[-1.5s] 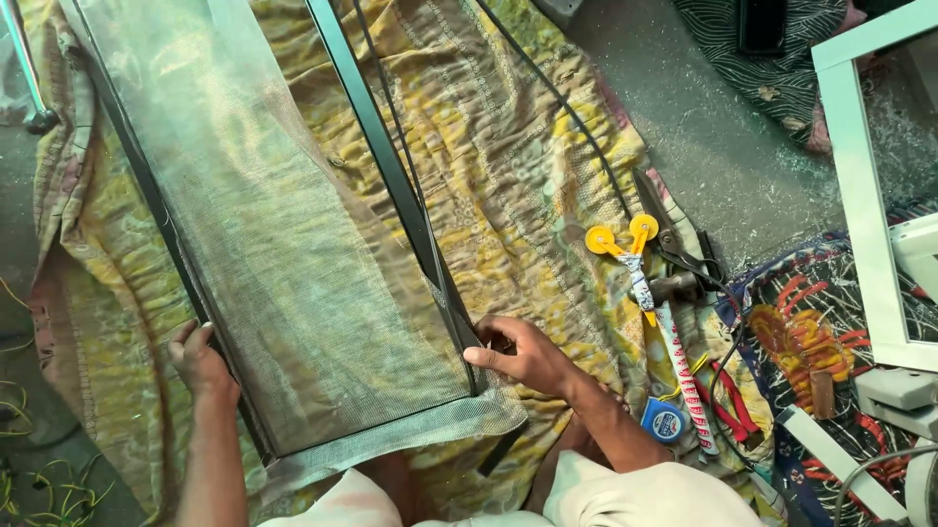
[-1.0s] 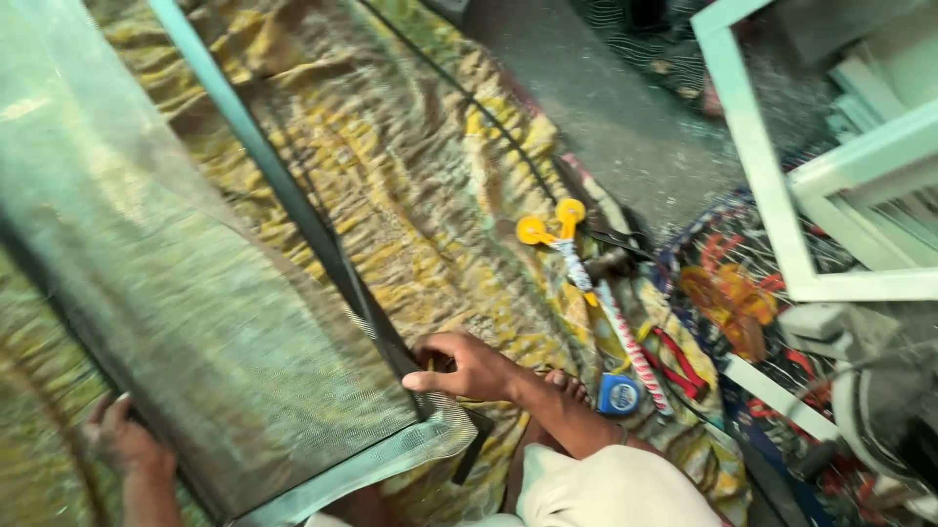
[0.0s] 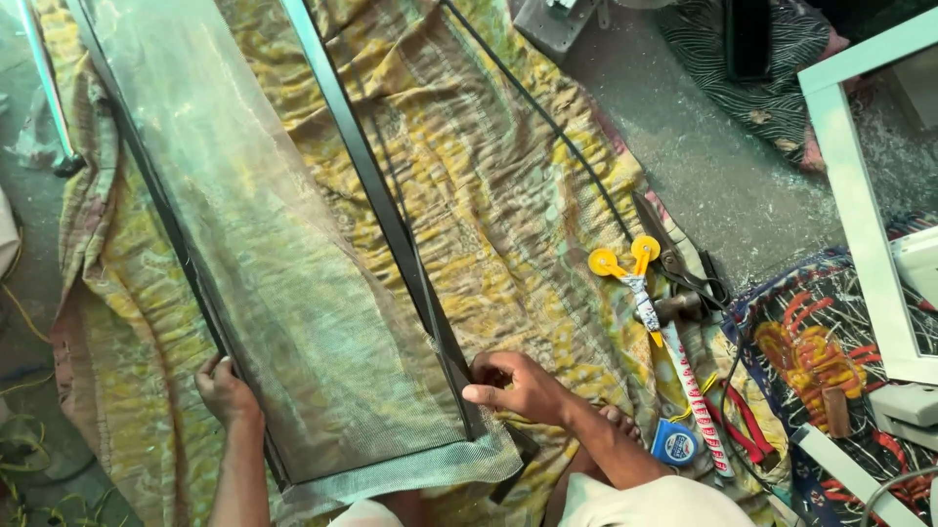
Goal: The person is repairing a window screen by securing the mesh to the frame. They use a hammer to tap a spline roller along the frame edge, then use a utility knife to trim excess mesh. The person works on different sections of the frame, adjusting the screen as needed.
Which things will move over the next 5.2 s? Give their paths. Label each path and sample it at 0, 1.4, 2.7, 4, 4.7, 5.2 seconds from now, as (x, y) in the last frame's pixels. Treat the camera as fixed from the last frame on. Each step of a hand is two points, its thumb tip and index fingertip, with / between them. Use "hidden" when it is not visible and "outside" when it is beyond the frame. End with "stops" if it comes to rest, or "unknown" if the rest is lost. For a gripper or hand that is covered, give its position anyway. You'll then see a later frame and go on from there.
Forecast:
black window screen frame with mesh: (271, 234) (271, 220) (287, 240) (298, 269) (333, 304) (333, 304)
black rubber spline cord: (396, 190) (372, 150) (418, 218) (421, 240) (502, 275) (502, 275)
left hand: (221, 362)/(216, 356) (225, 359)/(219, 358) (218, 354)/(199, 351) (210, 346)/(186, 344) (340, 327)/(342, 315) (463, 305)/(492, 289)
right hand: (466, 394)/(475, 397) (486, 336)/(488, 349) (479, 348)/(495, 327) (477, 351)/(493, 348) (571, 336)/(576, 339) (615, 321)/(640, 302)

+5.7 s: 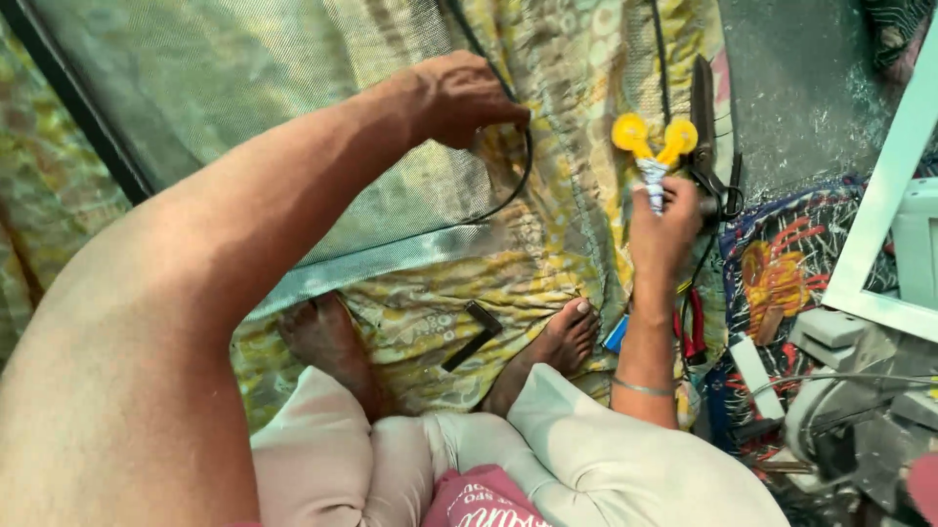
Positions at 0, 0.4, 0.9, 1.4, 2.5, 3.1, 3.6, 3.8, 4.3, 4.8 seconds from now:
black rubber spline cord: (525, 129) (506, 111) (496, 113) (446, 109) hidden hidden hidden hidden (460, 64) (492, 46)
yellow two-wheel spline roller: (652, 164) (634, 252) (599, 249) (558, 174) stops
dark L-shaped metal tool: (479, 334) (479, 334) (479, 334) (476, 339) (502, 251) (501, 249) (486, 210) (476, 198) (479, 186) (465, 186)
left hand: (482, 124)/(526, 120) (476, 142)/(503, 139) (494, 205)/(511, 211) (462, 204)/(460, 196) (483, 156)/(508, 143) (477, 153)/(498, 146) (486, 151)/(503, 147) (485, 152)/(502, 150) (485, 147)/(499, 149) (504, 148)/(524, 145)
right hand: (637, 195)/(661, 187) (575, 254)/(600, 225) (582, 265)/(607, 249) (508, 328)/(484, 320) (491, 276)/(497, 238) (510, 277)/(487, 237) (479, 229)/(489, 223) (479, 201)/(487, 195) (472, 182)/(480, 181) (452, 181)/(459, 182)

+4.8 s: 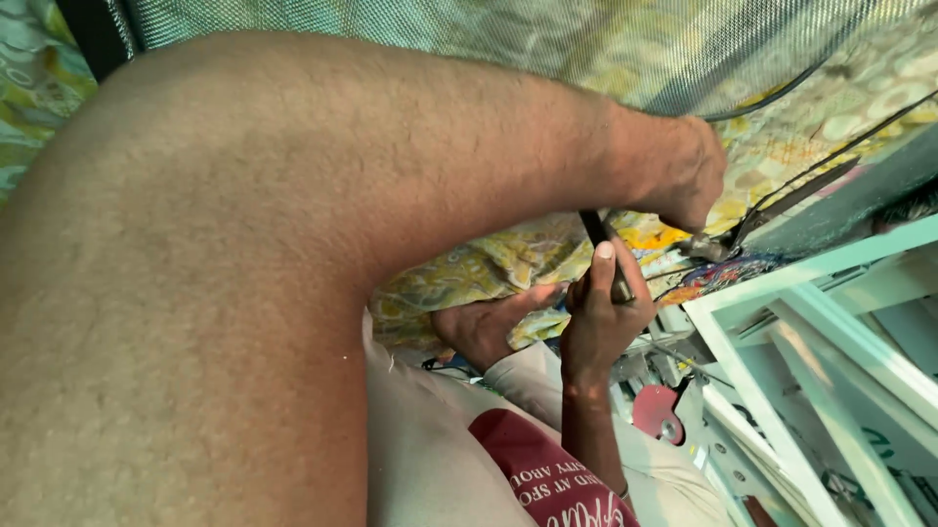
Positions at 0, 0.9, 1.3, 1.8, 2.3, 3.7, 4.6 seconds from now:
black rubber spline cord: (762, 102) (774, 88) (772, 85) (767, 97) (714, 89) (716, 80) hidden
dark L-shaped metal tool: (604, 246) (586, 237) (577, 254) (569, 252) (582, 239) (587, 245) (600, 252)
left hand: (644, 196)/(661, 205) (647, 198)/(662, 204) (644, 193)/(655, 197) (646, 199)/(656, 203) (626, 201)/(629, 207) (648, 201)/(651, 201) (568, 191)/(574, 163)
right hand: (606, 244)/(597, 230) (588, 237)/(590, 219) (578, 242)/(584, 229) (563, 234)/(555, 228) (559, 229)/(559, 223) (583, 236)/(589, 229) (593, 237)/(589, 219)

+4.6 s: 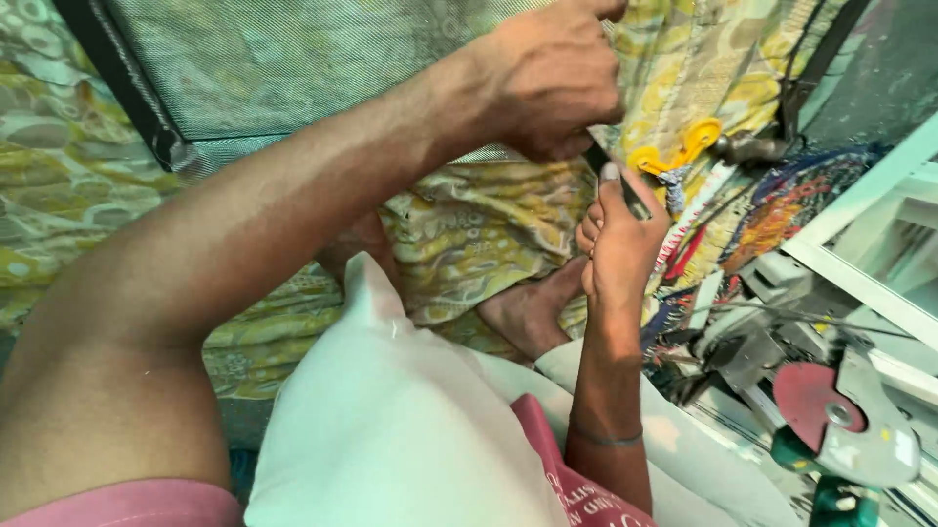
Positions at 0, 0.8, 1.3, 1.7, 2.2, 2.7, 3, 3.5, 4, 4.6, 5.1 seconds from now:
black rubber spline cord: hidden hidden hidden hidden (608, 64) (597, 50) (579, 54) (572, 49) (586, 50) (568, 64) hidden
dark L-shaped metal tool: (613, 176) (578, 169) (596, 160) (594, 179) (578, 221) (580, 217) (575, 210) (576, 208) (572, 209) (564, 212) (554, 188)
left hand: (564, 135)/(560, 105) (563, 108)/(564, 102) (557, 114)/(552, 103) (554, 143)/(545, 125) (563, 166)/(559, 153) (568, 157)/(562, 150) (557, 154)/(558, 145) (558, 147)/(556, 140) (554, 154)/(553, 148) (558, 160)/(557, 148) (547, 136)/(556, 130)
right hand: (610, 170)/(603, 159) (582, 173)/(580, 161) (577, 147)/(580, 134) (573, 168)/(584, 151) (561, 203)/(571, 184) (567, 214)/(574, 190) (564, 204)/(573, 187) (564, 201)/(572, 186) (564, 197)/(571, 175) (550, 198)/(557, 176) (541, 184)/(545, 169)

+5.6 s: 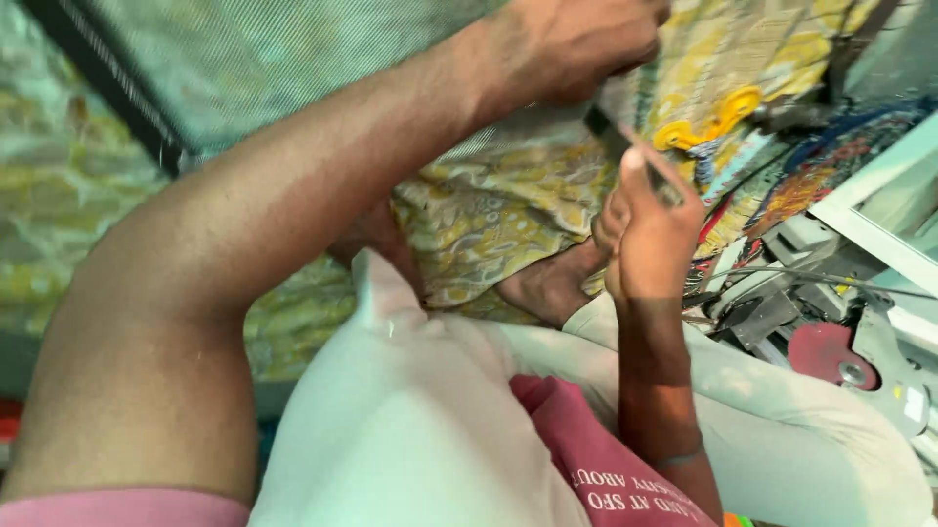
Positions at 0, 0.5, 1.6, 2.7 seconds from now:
dark L-shaped metal tool: (627, 149) (637, 128) (594, 2) (578, 134)
left hand: (626, 50)/(641, 41) (628, 42)/(643, 43) (576, 19)/outside (550, 99)/(564, 73)
right hand: (640, 152)/(630, 131) (626, 127)/(618, 125) (618, 18)/outside (586, 155)/(580, 122)

